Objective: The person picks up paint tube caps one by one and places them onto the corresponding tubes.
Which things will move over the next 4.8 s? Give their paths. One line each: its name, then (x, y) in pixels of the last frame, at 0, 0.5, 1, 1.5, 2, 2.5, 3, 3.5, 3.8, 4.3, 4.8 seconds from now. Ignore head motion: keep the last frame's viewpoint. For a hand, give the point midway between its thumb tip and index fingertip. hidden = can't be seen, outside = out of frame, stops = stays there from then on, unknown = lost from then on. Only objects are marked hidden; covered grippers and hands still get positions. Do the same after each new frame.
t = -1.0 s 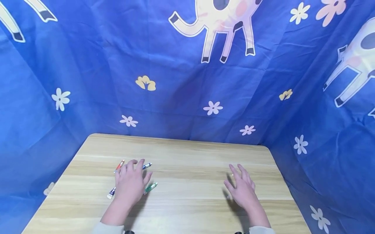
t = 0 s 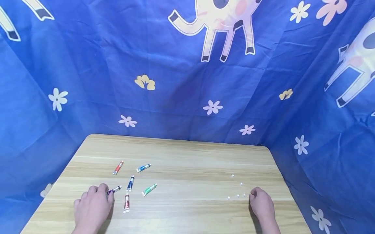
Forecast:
purple paint tube: (114, 190) (113, 190) (112, 188) (128, 179) (154, 179) (170, 182) (173, 182) (175, 182) (176, 184) (176, 186) (178, 190)
small white cap: hidden hidden (251, 196) (241, 182) (218, 176) (191, 181) (182, 181) (183, 182) (184, 183) (185, 186) (186, 188)
left hand: (98, 191) (98, 194) (99, 192) (116, 181) (142, 180) (158, 184) (162, 185) (164, 185) (164, 186) (164, 188) (168, 193)
right hand: (242, 195) (242, 199) (243, 194) (232, 180) (208, 178) (181, 183) (173, 184) (174, 186) (176, 184) (174, 188) (175, 190)

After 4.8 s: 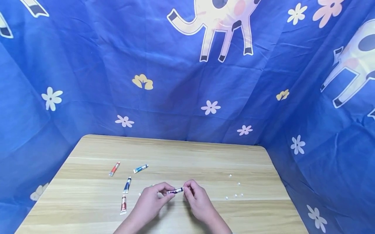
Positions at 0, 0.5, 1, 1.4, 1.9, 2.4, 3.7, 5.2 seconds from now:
purple paint tube: (175, 191) (176, 191) (175, 187) (173, 172) (179, 153) (176, 158) (177, 155) (177, 155)
green paint tube: hidden hidden hidden hidden hidden hidden (148, 184) (172, 194)
small white cap: (184, 189) (184, 189) (184, 185) (180, 171) (186, 153) (182, 158) (182, 155) (182, 155)
small white cap: (227, 198) (227, 198) (227, 198) (227, 198) (227, 198) (226, 197) (223, 191) (186, 192)
left hand: (165, 195) (165, 195) (164, 190) (161, 175) (168, 156) (164, 160) (137, 190) (161, 201)
right hand: (172, 191) (173, 191) (199, 182) (215, 187) (215, 196) (217, 199) (214, 194) (176, 196)

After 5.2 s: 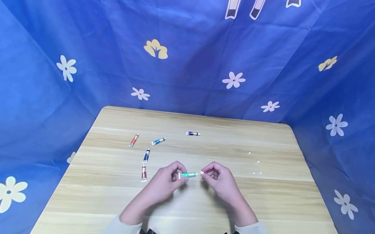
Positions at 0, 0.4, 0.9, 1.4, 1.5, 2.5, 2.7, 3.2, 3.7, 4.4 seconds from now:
green paint tube: (188, 175) (190, 175) (188, 177) (190, 179) (190, 179) (191, 178) (192, 178) (194, 178) (192, 163) (191, 145)
small white cap: (202, 173) (201, 174) (198, 175) (199, 178) (199, 178) (200, 178) (201, 178) (203, 177) (200, 162) (197, 144)
left hand: (177, 179) (179, 180) (178, 181) (179, 182) (179, 182) (180, 183) (182, 183) (184, 180) (180, 166) (179, 147)
right hand: (192, 175) (190, 177) (188, 178) (189, 180) (190, 180) (190, 180) (193, 181) (195, 180) (211, 169) (252, 168)

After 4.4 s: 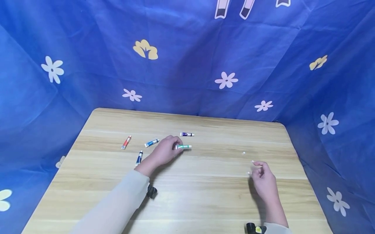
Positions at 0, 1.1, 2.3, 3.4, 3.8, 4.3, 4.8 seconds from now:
green paint tube: (183, 147) (188, 139) stops
dark red paint tube: hidden hidden (136, 175) (175, 180) (181, 185) stops
small white cap: (190, 146) (194, 139) stops
small white cap: hidden (255, 172) (248, 163) (206, 174) (194, 181) (192, 183) (194, 184)
left hand: (172, 148) (177, 140) (127, 180) (166, 183) (172, 188) stops
right hand: (245, 169) (245, 172) (238, 164) (197, 177) (184, 183) (181, 185) (184, 184)

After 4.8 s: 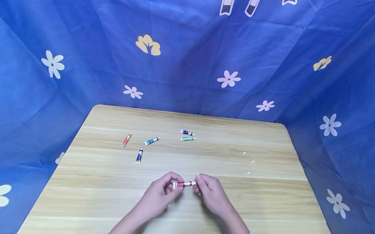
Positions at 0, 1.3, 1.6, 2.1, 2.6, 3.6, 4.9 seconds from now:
dark red paint tube: (183, 185) (182, 187) (182, 184) (184, 172) (187, 159) (189, 144) (187, 147)
small white cap: (194, 183) (192, 185) (191, 183) (191, 172) (194, 158) (196, 143) (194, 146)
left hand: (174, 188) (174, 190) (172, 188) (172, 175) (176, 161) (178, 145) (128, 159)
right hand: (184, 183) (181, 186) (181, 185) (196, 175) (236, 166) (237, 174) (234, 174)

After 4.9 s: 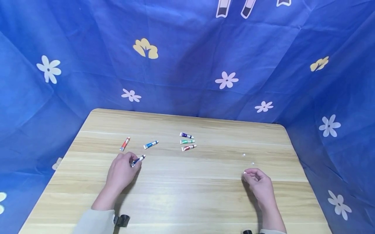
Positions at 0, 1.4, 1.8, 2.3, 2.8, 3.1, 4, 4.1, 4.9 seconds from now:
dark blue paint tube: (138, 161) (185, 182) (186, 186) (188, 189) (185, 187) (185, 187) (189, 190) (189, 190) (185, 173)
small white cap: (245, 173) (204, 183) (197, 186) (198, 190) (196, 188) (196, 189) (198, 190) (199, 189) (193, 173)
left hand: (128, 163) (176, 185) (178, 189) (180, 193) (177, 191) (177, 190) (181, 194) (180, 193) (173, 174)
right hand: (235, 174) (195, 184) (187, 187) (188, 190) (186, 186) (184, 190) (190, 193) (190, 193) (198, 183)

